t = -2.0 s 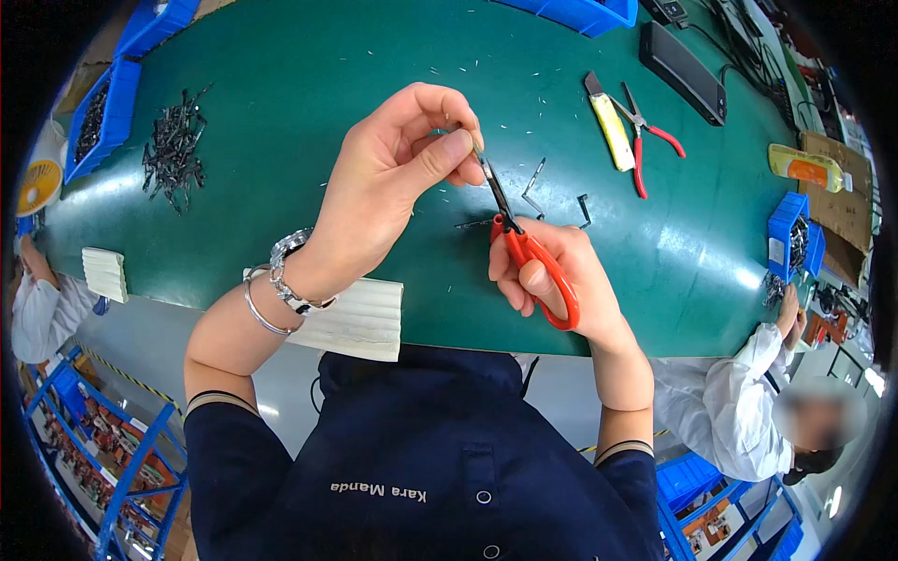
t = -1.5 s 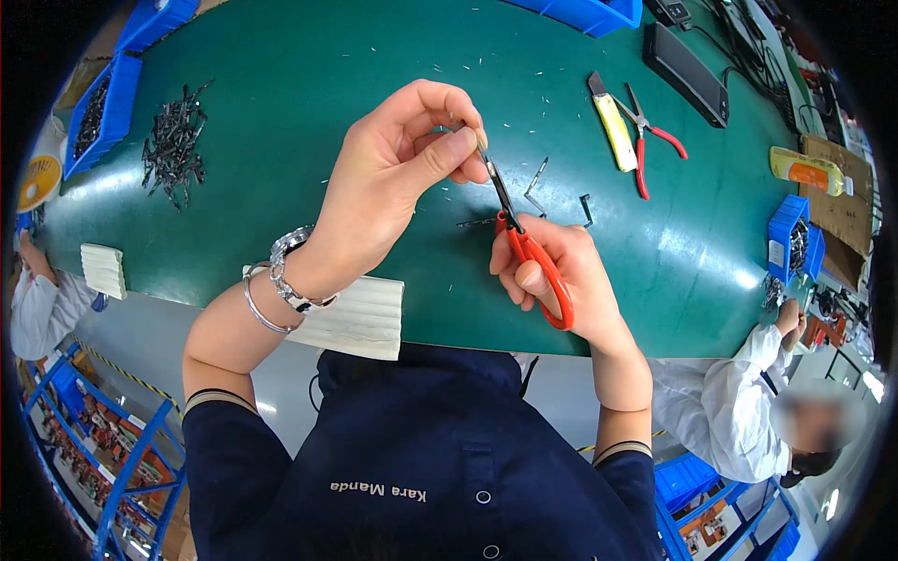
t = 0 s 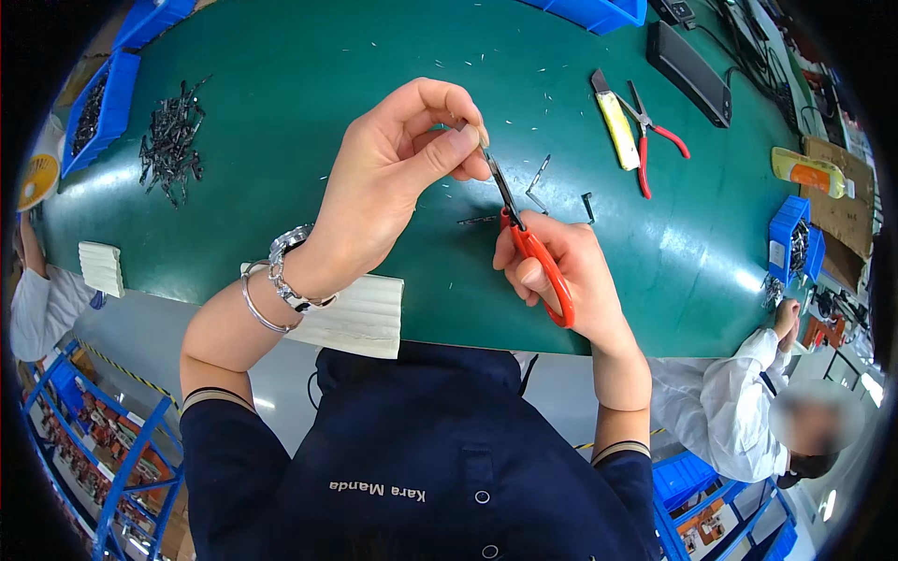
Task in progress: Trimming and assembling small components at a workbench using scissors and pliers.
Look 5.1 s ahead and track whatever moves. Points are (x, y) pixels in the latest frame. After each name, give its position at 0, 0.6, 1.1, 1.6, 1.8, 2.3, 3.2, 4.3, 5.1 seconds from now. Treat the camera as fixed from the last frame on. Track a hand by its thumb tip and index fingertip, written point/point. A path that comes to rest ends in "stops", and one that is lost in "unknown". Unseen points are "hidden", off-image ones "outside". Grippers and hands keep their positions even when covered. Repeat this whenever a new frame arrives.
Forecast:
red-handled scissors: (526, 248) (526, 248) (530, 243) (530, 247) (528, 247) (530, 249) (530, 248) (643, 201) (562, 224)
thin black bent strip component: (485, 153) (484, 149) (487, 153) (487, 153) (487, 154) (488, 157) (492, 161) (269, 128) hidden
thin black bent strip component: (478, 220) (478, 220) (478, 220) (478, 220) (478, 220) (478, 220) (478, 220) (478, 220) (501, 132)
left hand: (473, 132)/(475, 122) (472, 132)/(474, 119) (476, 142)/(476, 131) (480, 143)/(478, 134) (482, 145)/(480, 136) (484, 149)/(480, 140) (490, 155)/(488, 142) (244, 127)/(254, 115) (498, 151)/(502, 131)
right hand: (488, 267)/(513, 266) (489, 268)/(514, 267) (511, 253)/(511, 267) (531, 266)/(517, 277) (509, 268)/(519, 275) (505, 272)/(514, 272) (493, 272)/(518, 269) (684, 211)/(594, 209) (559, 220)/(524, 234)

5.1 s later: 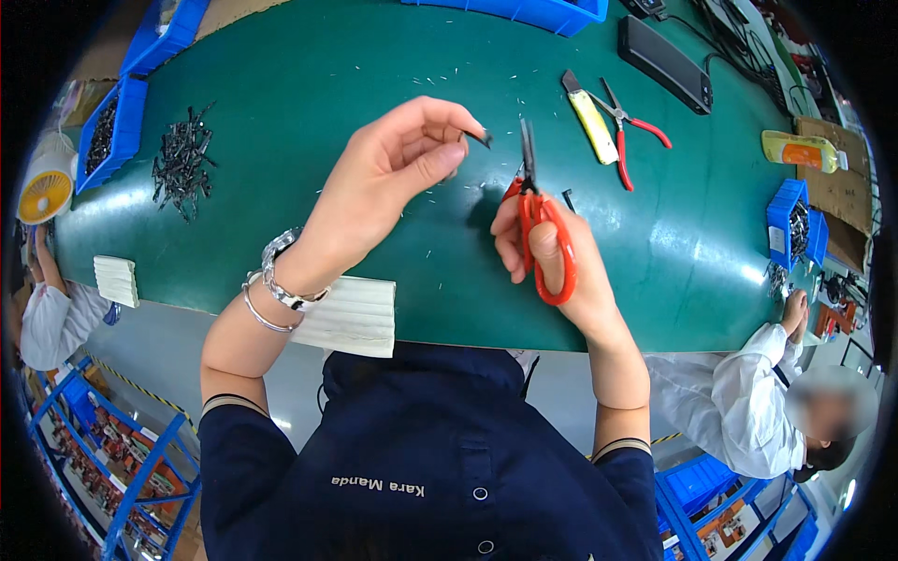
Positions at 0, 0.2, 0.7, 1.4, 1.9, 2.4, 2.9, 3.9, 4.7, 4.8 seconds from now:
red-handled scissors: (535, 217) (515, 226) (509, 234) (501, 246) (502, 240) (500, 240) (502, 243) (639, 187) (531, 223) (518, 230)
thin black bent strip component: (474, 137) (454, 155) (451, 140) (457, 147) (456, 143) (464, 150) (473, 166) hidden hidden hidden
thin black bent strip component: (514, 181) (514, 181) (514, 181) (514, 181) (514, 181) (514, 181) (514, 181) (514, 181) (460, 141) (453, 137)
left hand: (467, 154)/(471, 136) (448, 137)/(453, 127) (441, 135)/(447, 122) (447, 146)/(453, 127) (444, 139)/(452, 126) (450, 144)/(455, 131) (457, 152)/(458, 141) (338, 132)/(347, 113) (462, 142)/(467, 127) (452, 137)/(458, 123)
right hand: (527, 212)/(503, 231) (499, 225)/(494, 247) unknown

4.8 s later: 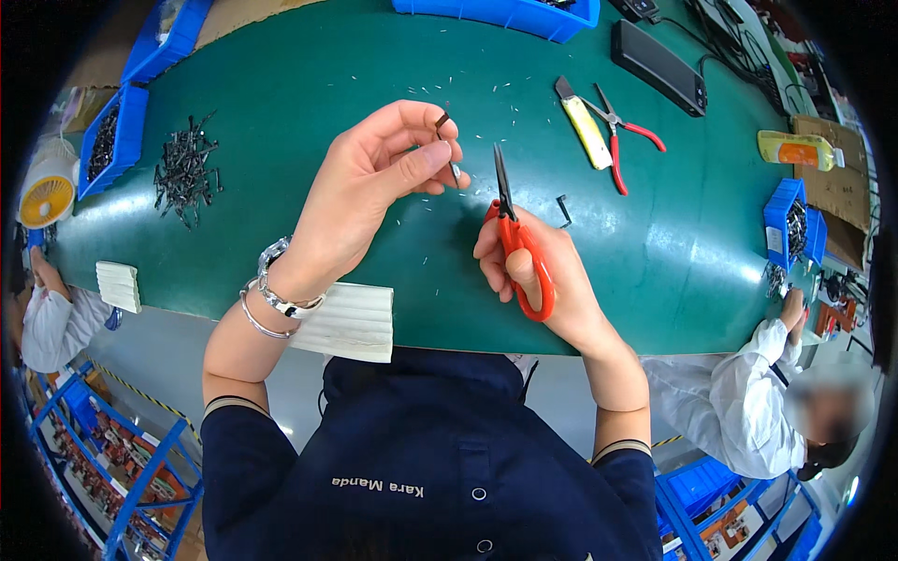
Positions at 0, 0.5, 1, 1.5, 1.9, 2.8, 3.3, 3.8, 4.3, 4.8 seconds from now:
red-handled scissors: (512, 237) (495, 256) (495, 257) (501, 257) (507, 253) (497, 252) (504, 254) (577, 201) (609, 211) (648, 189)
thin black bent strip component: (448, 147) (447, 146) (447, 148) (452, 156) (450, 165) (460, 170) (464, 175) (447, 171) hidden hidden
left hand: (446, 147)/(452, 133) (445, 151)/(449, 130) (449, 153)/(452, 136) (447, 150)/(451, 138) (441, 146)/(443, 134) (447, 158)/(450, 149) (458, 165)/(457, 154) (438, 161)/(442, 150) (235, 148)/(237, 128) (555, 221)/(566, 205)
right hand: (500, 253)/(490, 256) (470, 274)/(481, 278) (485, 274)/(483, 285) (464, 278)/(490, 276) (471, 267)/(495, 276) (467, 273)/(486, 278) (464, 273)/(491, 274) (588, 200)/(541, 216) (644, 218)/(565, 215) (679, 187)/(607, 181)

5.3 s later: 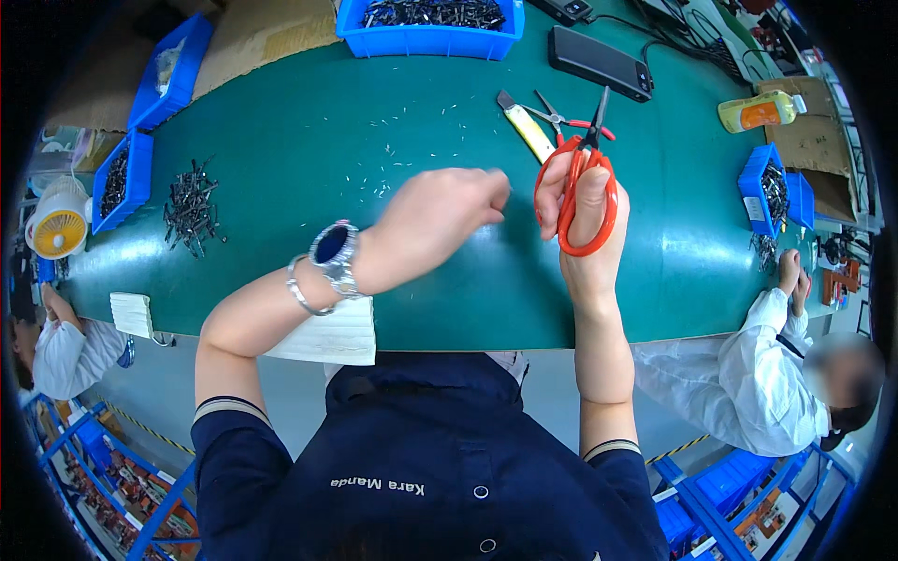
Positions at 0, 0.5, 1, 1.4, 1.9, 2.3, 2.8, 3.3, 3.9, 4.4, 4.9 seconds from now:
red-handled scissors: (581, 171) (465, 240) (448, 252) (452, 251) (455, 254) (460, 253) (459, 252) (457, 246) (451, 249) (459, 252) (478, 226)
thin black bent strip component: (460, 194) (396, 170) (391, 173) (396, 177) (388, 173) (395, 175) (388, 168) (395, 173) (400, 182) (405, 184) (391, 166)
left hand: (493, 217)/(490, 203) (395, 162)/(400, 158) (388, 160)/(392, 156) (397, 169)/(399, 159) (392, 165)/(393, 155) (396, 168)/(400, 158) (392, 165)/(398, 156) (392, 167)/(396, 156) (401, 176)/(405, 168) (410, 182)/(411, 172) (388, 165)/(396, 153)
right hand: (604, 163)/(545, 177) (446, 246)/(448, 259) (424, 265)/(445, 280) (422, 273)/(448, 275) (421, 280)/(448, 275) (425, 278)/(452, 272) (426, 275)/(455, 275) (425, 264)/(452, 273) (432, 259)/(454, 282) (426, 272)/(455, 275) (438, 252)/(476, 235)

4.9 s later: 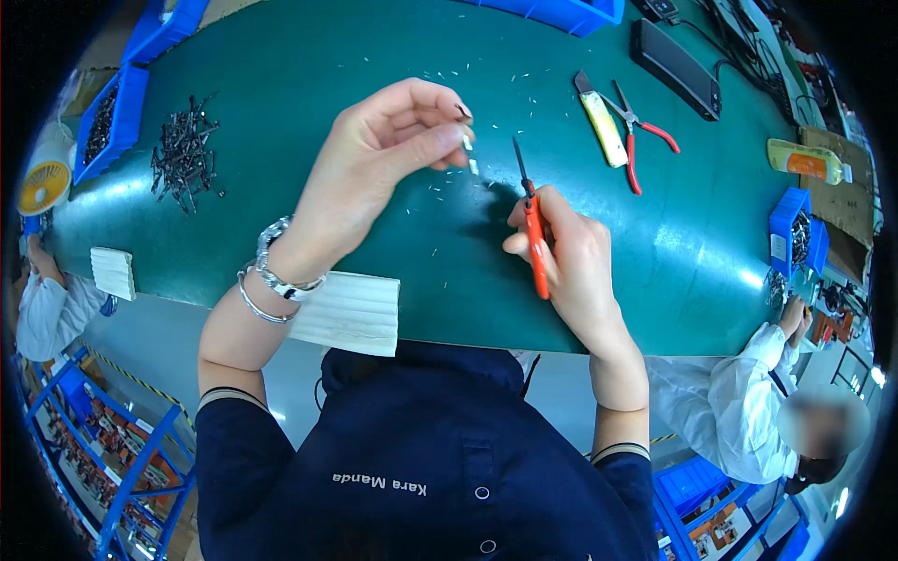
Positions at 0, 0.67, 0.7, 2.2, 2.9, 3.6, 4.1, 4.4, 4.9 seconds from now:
red-handled scissors: (535, 220) (532, 194) (533, 194) (527, 194) (536, 193) (718, 214) (731, 232) stops
red-handled pliers: (636, 128) (636, 128) (636, 128) (636, 128) (636, 128) (636, 128) (636, 131) (649, 142) (686, 168)
left hand: (452, 133)/(462, 119) (345, 139)/(336, 121) (388, 153)/(378, 132) (462, 137)/(445, 138) (450, 120)/(427, 125) (453, 123)/(437, 120) (440, 97)/(419, 102) (426, 86)/(408, 87) (429, 89)/(424, 82)
right hand: (487, 243)/(528, 227) (502, 217)/(550, 185) (505, 214)/(551, 183) (510, 209)/(544, 186) (518, 205)/(552, 181) (703, 206)/(727, 221) (636, 151)/(664, 124) (668, 155)/(672, 152) (694, 181)/(701, 181)

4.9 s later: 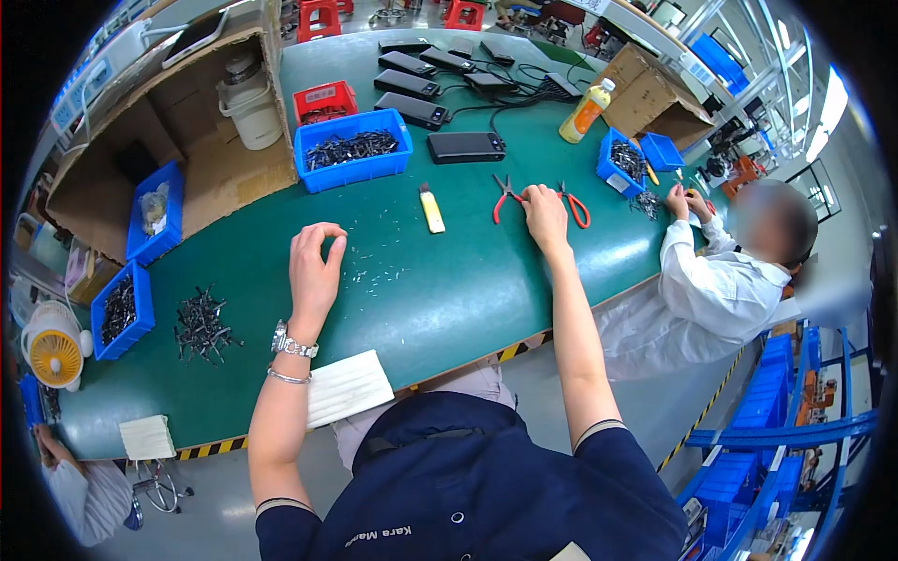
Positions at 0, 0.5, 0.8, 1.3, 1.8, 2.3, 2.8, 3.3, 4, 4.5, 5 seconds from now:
yellow utility knife: (431, 209) (433, 197) (435, 195) (434, 177) (383, 221) (342, 200) (319, 188) (267, 218) (260, 311) (317, 336) (329, 338)
left hand: (339, 241)/(336, 239) (313, 233)/(311, 227) (309, 231)/(308, 225) (300, 232)/(298, 224) (292, 227)/(288, 217) (270, 227)/(261, 217) (207, 248)/(195, 241) (188, 262)/(175, 256) (162, 280)/(151, 276) (148, 291)/(134, 294) (128, 349)/(117, 356)
right hand: (523, 201)/(527, 197) (425, 212)/(441, 198) (447, 200)/(451, 191) (446, 186)/(447, 173) (410, 221)/(410, 219) (374, 205)/(364, 198) (342, 201)/(341, 197) (296, 214)/(296, 212) (282, 304)/(283, 297) (351, 318)/(344, 315) (364, 316)/(351, 316)

